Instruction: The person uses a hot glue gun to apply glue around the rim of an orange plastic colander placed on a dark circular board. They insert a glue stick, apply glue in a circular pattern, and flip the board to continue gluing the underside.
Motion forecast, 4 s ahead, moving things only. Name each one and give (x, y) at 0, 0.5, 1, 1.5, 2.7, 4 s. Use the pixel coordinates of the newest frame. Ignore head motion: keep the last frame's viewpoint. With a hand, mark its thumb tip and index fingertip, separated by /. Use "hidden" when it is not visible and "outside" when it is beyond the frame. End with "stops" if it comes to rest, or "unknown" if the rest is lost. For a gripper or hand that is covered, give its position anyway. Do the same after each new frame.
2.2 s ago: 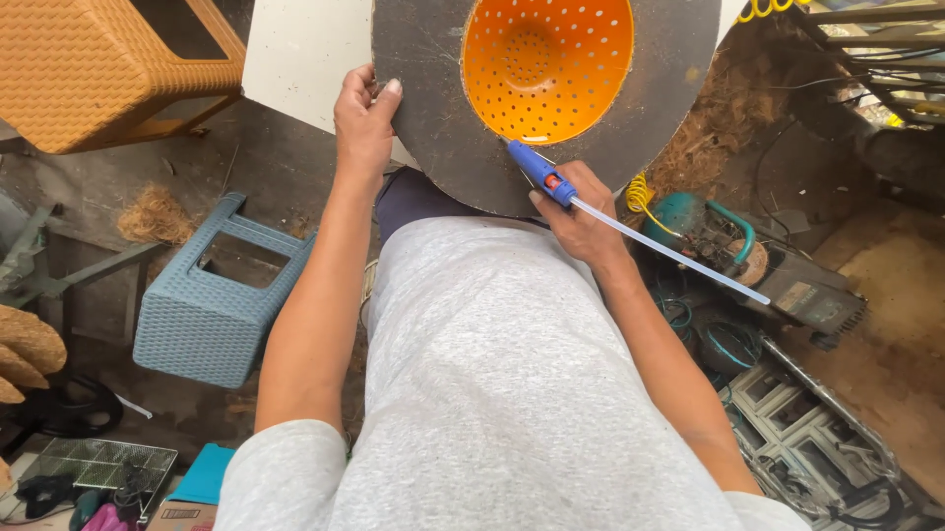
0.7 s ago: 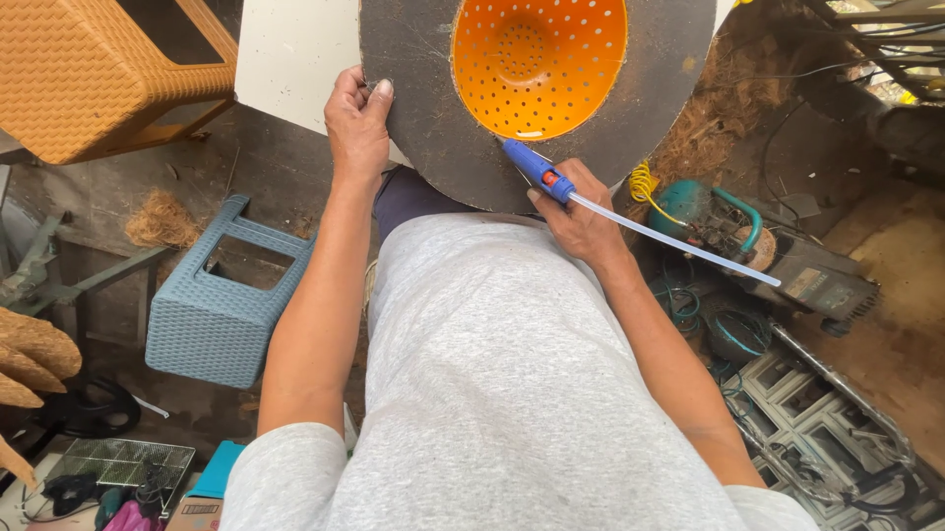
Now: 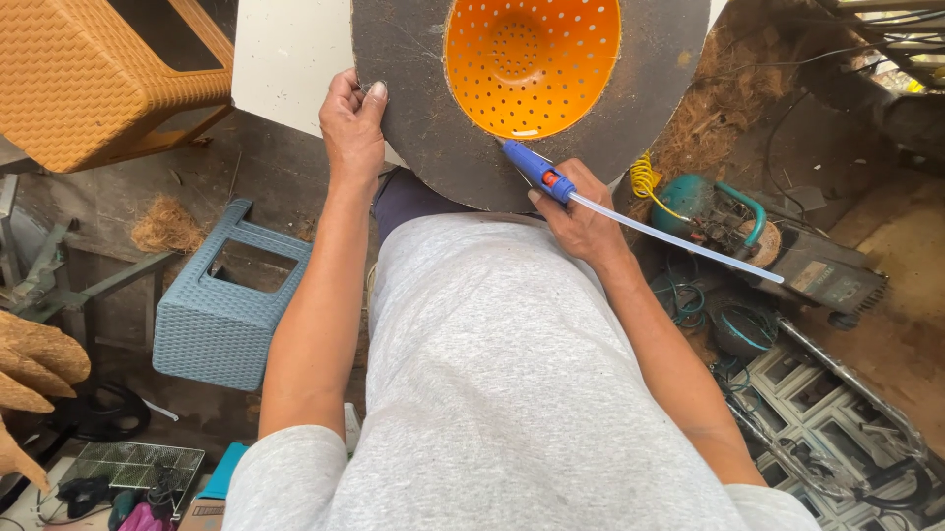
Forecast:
blue hot glue gun: (539, 171) (542, 171) (543, 173) (546, 175) (554, 179) (614, 180)
left hand: (380, 86)/(376, 73) (381, 85)/(377, 71) (380, 85)/(376, 71) (381, 84)/(378, 73) (381, 86)/(379, 72) (205, 182)/(191, 175)
right hand: (532, 194)/(547, 189) (534, 195)/(550, 189) (536, 197)/(552, 192) (539, 199)/(553, 190) (547, 201)/(560, 191) (592, 201)/(602, 204)

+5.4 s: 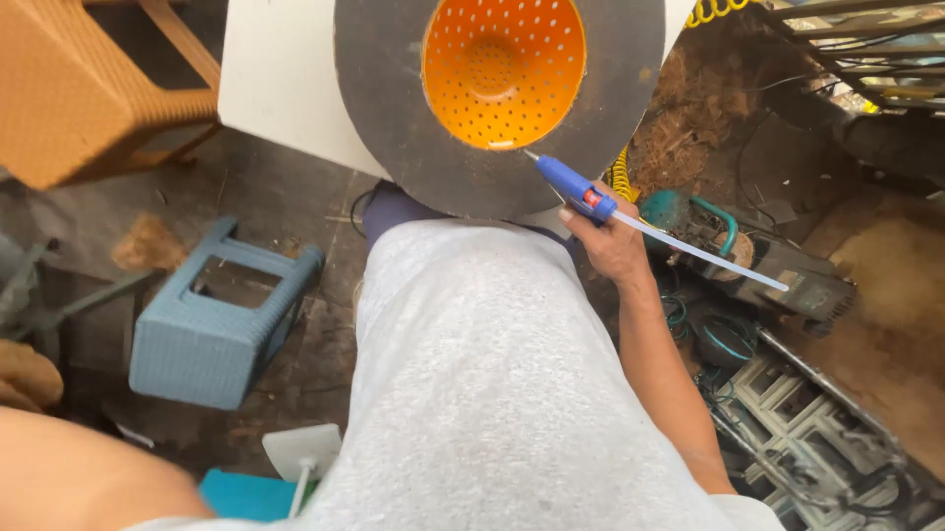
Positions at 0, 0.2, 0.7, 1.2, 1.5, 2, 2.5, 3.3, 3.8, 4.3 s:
blue hot glue gun: (574, 187) (552, 195) (535, 198) (531, 195) (528, 195) (529, 197) (532, 198) (585, 176) (532, 186) (518, 181)
dark round board with orange colander: (502, 65) (502, 65) (502, 65) (509, 86) (509, 83) (510, 84) (510, 83) (517, 86) stops
right hand: (567, 223)/(576, 219) (549, 222)/(556, 208) (533, 217)/(541, 208) (529, 212)/(537, 204) (524, 212)/(536, 207) (525, 212)/(540, 210) (529, 212)/(541, 210) (568, 195)/(576, 197) (526, 207)/(535, 205) (512, 200)/(522, 198)

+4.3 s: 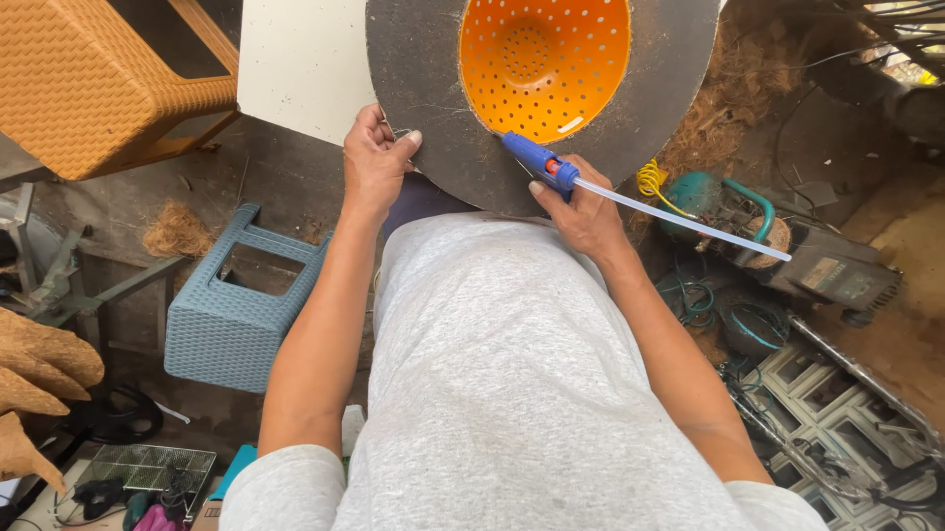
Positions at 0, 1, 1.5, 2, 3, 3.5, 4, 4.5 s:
blue hot glue gun: (540, 161) (591, 150) (550, 164) (544, 161) (542, 162) (542, 162) (549, 165) (553, 168)
left hand: (410, 139)/(396, 117) (485, 146)/(485, 143) (399, 114)/(361, 82) (403, 117)/(375, 88) stops
right hand: (534, 182)/(545, 179) (581, 183)/(562, 176) (545, 187)/(553, 182) (540, 181)/(549, 184) (536, 184)/(552, 186) (535, 184)/(549, 183) (541, 186)/(551, 178) (548, 189)/(561, 190)

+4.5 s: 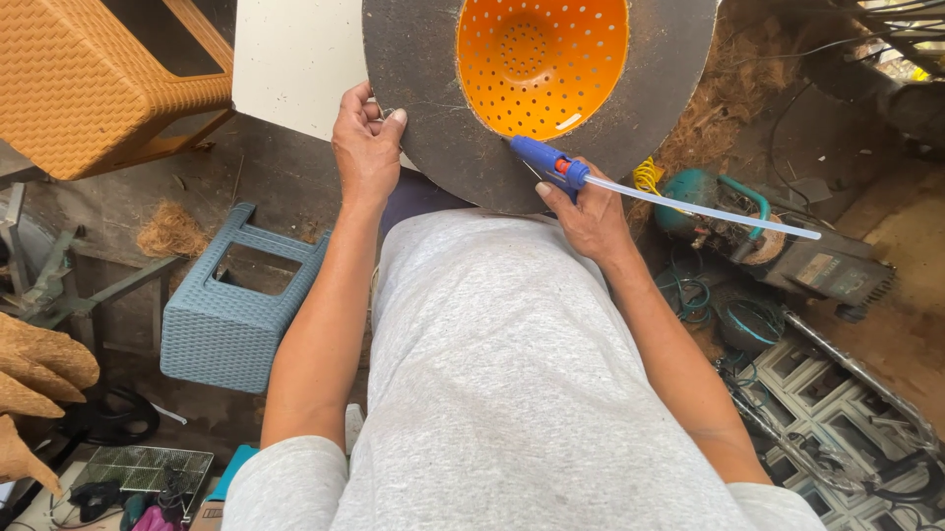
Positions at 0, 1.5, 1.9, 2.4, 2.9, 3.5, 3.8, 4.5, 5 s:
blue hot glue gun: (549, 162) (631, 156) (716, 144) (728, 136) (723, 140) (818, 164) (904, 199) (564, 170) (550, 173)
left hand: (399, 113)/(370, 84) (405, 179)/(398, 148) (364, 116)/(361, 99) (332, 106)/(353, 122) (367, 106)/(351, 114) (399, 110)/(362, 79) (408, 116)/(374, 88) (396, 114)/(378, 97) (429, 158)/(413, 146)
right hand: (544, 184)/(557, 185) (612, 174)/(621, 184) (689, 158)/(679, 154) (701, 147)/(689, 142) (696, 151)/(687, 148) (774, 175)/(768, 159) (829, 211)/(845, 197) (555, 189)/(567, 190) (542, 190)/(554, 191)

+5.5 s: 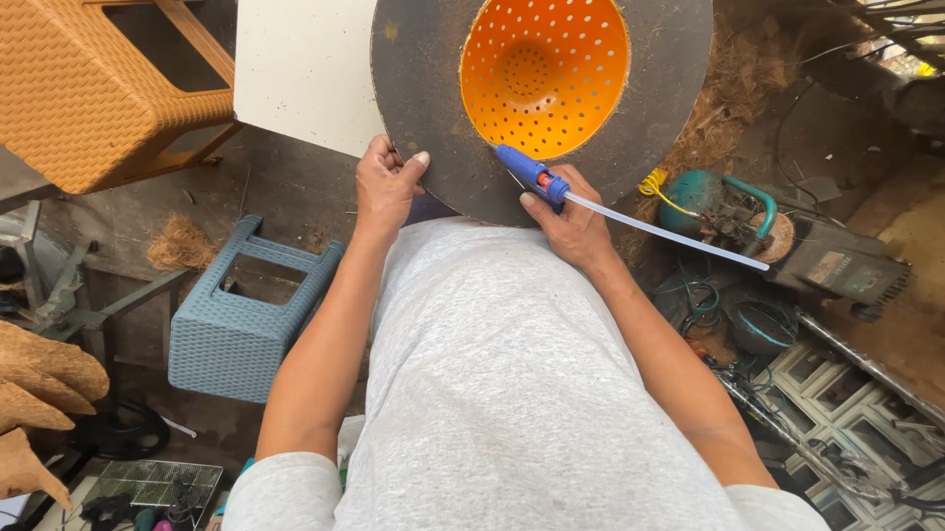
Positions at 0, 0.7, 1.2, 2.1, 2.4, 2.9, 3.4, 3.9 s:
blue hot glue gun: (532, 176) (531, 179) (529, 185) (546, 191) (543, 190) (550, 193) stops
left hand: (419, 161)/(407, 152) (430, 169)/(418, 162) (433, 178)/(420, 173) stops
right hand: (527, 192)/(536, 191) (525, 198)/(539, 189) (527, 204)/(543, 198) (539, 209)/(557, 206) (536, 210)/(553, 202) (540, 211)/(559, 203) (541, 213)/(561, 209) (544, 212)/(565, 210)

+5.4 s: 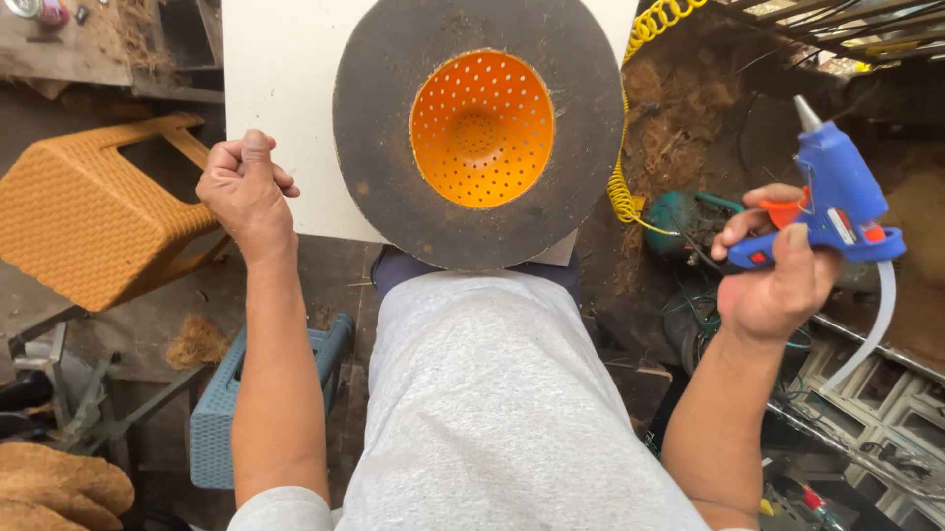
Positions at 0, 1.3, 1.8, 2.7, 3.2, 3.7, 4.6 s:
blue hot glue gun: (836, 192) outside (787, 258) (792, 290) (775, 265) outside (936, 227)
left hand: (253, 131)/(269, 157) (412, 352)/(427, 331) (457, 378)/(441, 365) (736, 362)/(735, 374) (694, 350)/(697, 351) (538, 300)/(540, 322) (644, 290)/(629, 302)
right hand: (788, 228)/(764, 201) outside (761, 279)/(799, 271) (781, 317)/(817, 303) (746, 299)/(789, 288) (909, 317)/(898, 304) (910, 261)/(896, 253)

